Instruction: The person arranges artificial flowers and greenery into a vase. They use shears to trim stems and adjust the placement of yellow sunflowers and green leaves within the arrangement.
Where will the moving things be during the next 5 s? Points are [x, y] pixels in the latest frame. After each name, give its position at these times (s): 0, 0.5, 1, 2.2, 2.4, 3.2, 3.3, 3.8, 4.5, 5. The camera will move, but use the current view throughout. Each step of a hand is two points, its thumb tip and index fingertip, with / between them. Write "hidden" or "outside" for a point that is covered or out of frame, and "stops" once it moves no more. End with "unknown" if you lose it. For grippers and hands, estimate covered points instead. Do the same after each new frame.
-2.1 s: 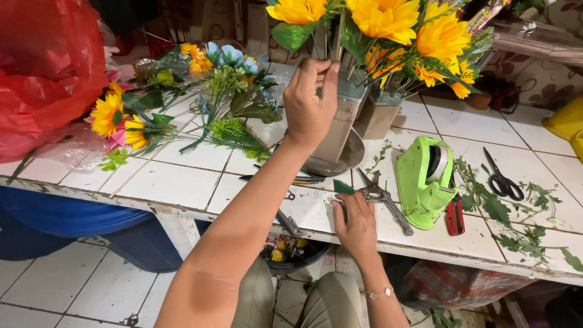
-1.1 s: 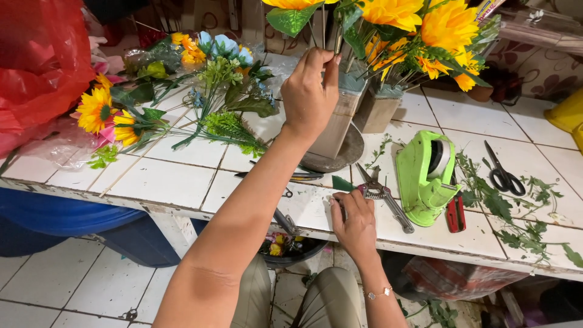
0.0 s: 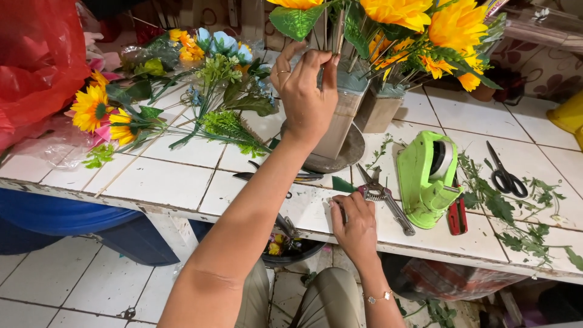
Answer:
yellow sunflower stem with leaf: [297, 4] [297, 2] [310, 3] outside outside stops
left hand: [338, 59]/[331, 59] [335, 57]/[328, 57] [339, 58]/[336, 61] [336, 62]/[331, 60] [372, 25]/outside [304, 95]/[302, 89] [285, 153]/[282, 146] [218, 196]/[211, 189] [217, 195]/[218, 190] [219, 193]/[219, 189]

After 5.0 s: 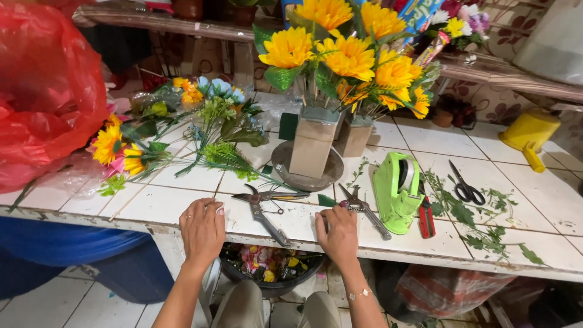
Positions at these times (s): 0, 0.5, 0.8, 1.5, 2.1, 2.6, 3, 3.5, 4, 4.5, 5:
left hand: [222, 209]/[221, 206] [287, 133]/[285, 118] [305, 96]/[297, 76] [297, 98]/[291, 98] [359, 110]/[355, 37] [436, 189]/[448, 113] [319, 152]/[326, 160] [307, 101]/[306, 94] stops
right hand: [318, 215]/[321, 218] [318, 214]/[321, 216] [317, 211]/[319, 213] [317, 210]/[319, 212] [316, 213]/[319, 215] [321, 214]/[325, 218] [316, 211]/[319, 215] [316, 211]/[318, 215] [316, 212]/[319, 214] [349, 142]/[350, 135] [346, 112]/[343, 113]

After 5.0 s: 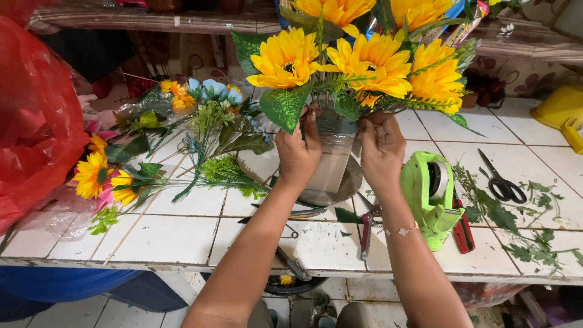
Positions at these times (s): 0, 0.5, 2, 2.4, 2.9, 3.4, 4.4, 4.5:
gray pruning shears: [285, 231] [285, 231] [285, 231] [285, 231] [285, 231] [285, 231] [234, 245] [227, 240]
left hand: [312, 113]/[312, 107] [313, 116]/[313, 111] [309, 116]/[310, 109] [311, 114]/[312, 110] [309, 115]/[311, 109] [298, 194]/[294, 177] [269, 276]/[266, 262] [258, 273]/[259, 258]
right hand: [366, 122]/[361, 123] [367, 122]/[363, 124] [363, 122]/[363, 120] [359, 124]/[358, 123] [358, 124]/[359, 120] [357, 183]/[358, 170] [353, 236]/[352, 232] [353, 236]/[352, 232]

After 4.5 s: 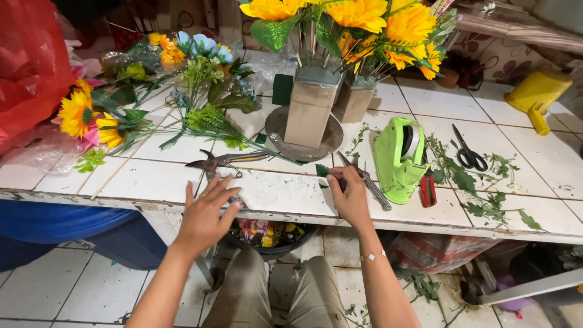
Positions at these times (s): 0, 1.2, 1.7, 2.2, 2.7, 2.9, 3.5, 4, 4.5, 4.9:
green fern bunch: [208, 121] [208, 121] [208, 121] [205, 107] [166, 66] [170, 82] [150, 115] stops
blue rose and greenery bunch: [201, 67] [201, 67] [201, 67] [201, 67] [201, 67] [201, 67] [193, 66] [146, 36] [179, 60] [174, 55]
small blue flower sprig with long leaves: [234, 94] [234, 94] [234, 94] [234, 94] [234, 94] [234, 94] [234, 94] [234, 94] [234, 94] [211, 53]
left hand: [242, 202]/[243, 193] [321, 87]/[313, 83] [256, 110]/[263, 99] [187, 94]/[195, 92] [137, 64]/[135, 52] [145, 89]/[147, 78] [186, 114]/[185, 95] [163, 86]/[149, 70] [192, 121]/[198, 114] [184, 88]/[188, 91]

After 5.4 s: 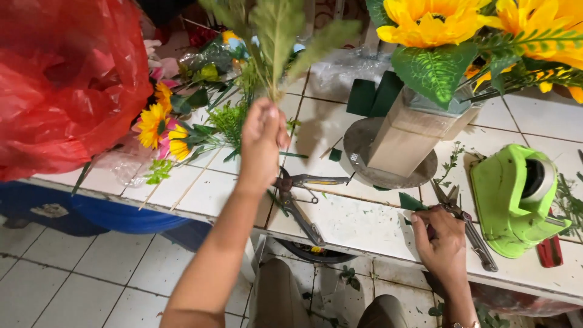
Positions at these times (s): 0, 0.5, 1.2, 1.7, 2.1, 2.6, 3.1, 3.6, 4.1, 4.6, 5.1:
pink-handled snips: [454, 210] [454, 210] [479, 228] [385, 253] [362, 243] [357, 245] [354, 251] [355, 247] [357, 242] [358, 249] [383, 225]
small blue flower sprig with long leaves: [275, 36] [278, 142] [304, 152] [320, 154] [318, 154] [316, 157] [305, 159] [312, 156] [324, 158] [323, 158] [363, 180]
long olive-green leaf: [323, 44] [334, 146] [355, 153] [370, 156] [364, 157] [357, 157] [344, 186] stops
left hand: [277, 109]/[283, 110] [282, 216]/[294, 208] [304, 218]/[316, 213] [314, 220]/[317, 219] [313, 221]/[315, 219] [314, 220]/[314, 222] [310, 221]/[311, 218] [313, 222]/[310, 212] [317, 223]/[315, 215] [316, 221]/[315, 213] [332, 242]/[332, 224]
right hand: [416, 219]/[415, 218] [459, 231]/[478, 213] [479, 261]/[492, 227] [369, 283]/[384, 234] [350, 270]/[362, 229] [346, 269]/[360, 230] [343, 270]/[351, 245] [345, 271]/[360, 231] [348, 263]/[364, 228] [346, 269]/[356, 240] [350, 221]/[377, 211]

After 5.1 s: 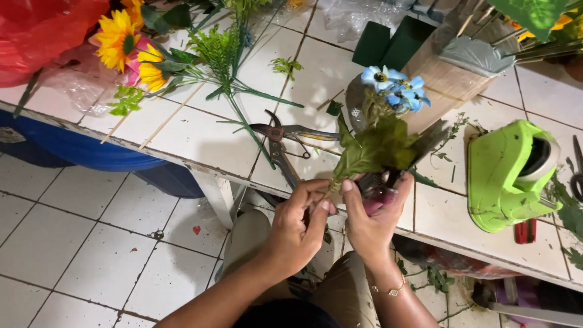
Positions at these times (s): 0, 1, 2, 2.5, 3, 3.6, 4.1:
pink-handled snips: [378, 190] [318, 228] [331, 210] [407, 203] [416, 191] [417, 181] [421, 179]
small blue flower sprig with long leaves: [375, 137] [311, 88] [336, 98] [250, 52] [246, 6] outside outside
broad olive-green leaf: hidden [332, 80] [374, 108] [284, 107] [284, 107] [269, 58] [394, 195]
left hand: [327, 203]/[330, 183] [305, 173]/[303, 159] [311, 169]/[314, 162] [261, 134]/[261, 127] [280, 69]/[264, 44] [260, 88]/[263, 88] [369, 215]/[370, 207]
right hand: [348, 182]/[381, 174] [321, 251]/[311, 236] [317, 224]/[327, 228] [385, 231]/[422, 186] [407, 216]/[426, 177] [410, 205]/[429, 173] [369, 224]/[370, 211]

